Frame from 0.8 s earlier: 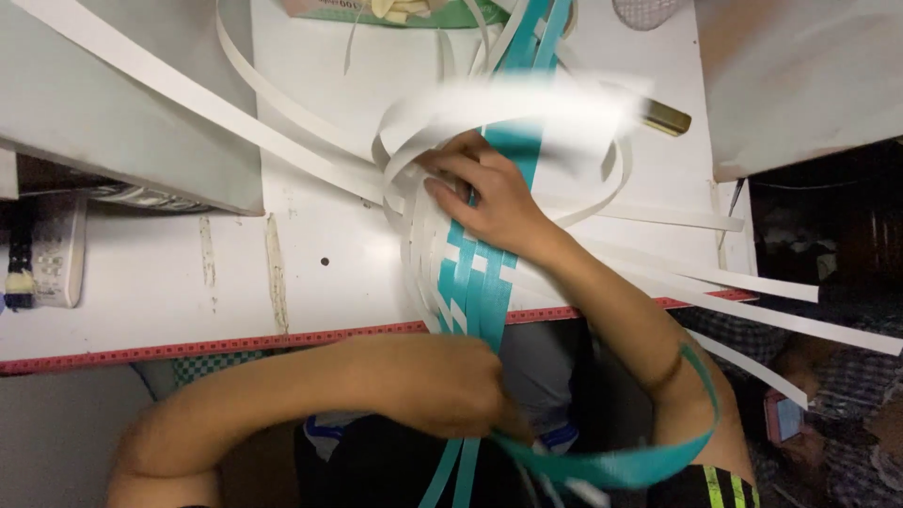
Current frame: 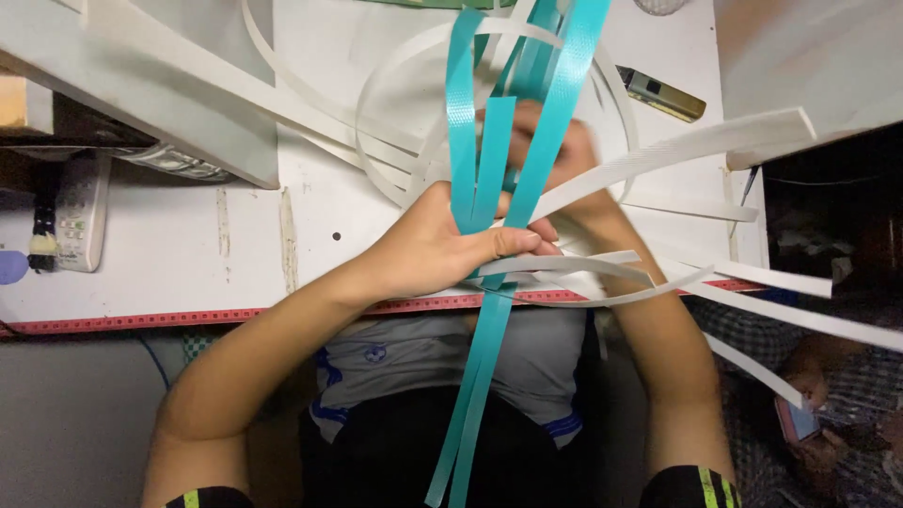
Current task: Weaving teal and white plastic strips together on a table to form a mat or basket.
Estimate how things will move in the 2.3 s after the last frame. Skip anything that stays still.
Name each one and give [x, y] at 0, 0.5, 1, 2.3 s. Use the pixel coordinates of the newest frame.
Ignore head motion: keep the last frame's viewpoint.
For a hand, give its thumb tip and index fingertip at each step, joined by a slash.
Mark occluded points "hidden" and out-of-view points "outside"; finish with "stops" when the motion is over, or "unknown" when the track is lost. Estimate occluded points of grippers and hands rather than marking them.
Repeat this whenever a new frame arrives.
teal and white plastic strip weaving: [487, 233] [497, 226] [497, 230] [507, 231]
left hand: [544, 235]/[554, 245] [555, 234]/[570, 232] [539, 221]/[565, 230] [539, 219]/[559, 235]
right hand: [530, 102]/[501, 104] [648, 309]/[604, 215] [655, 253]/[642, 246] [606, 278]/[566, 263]

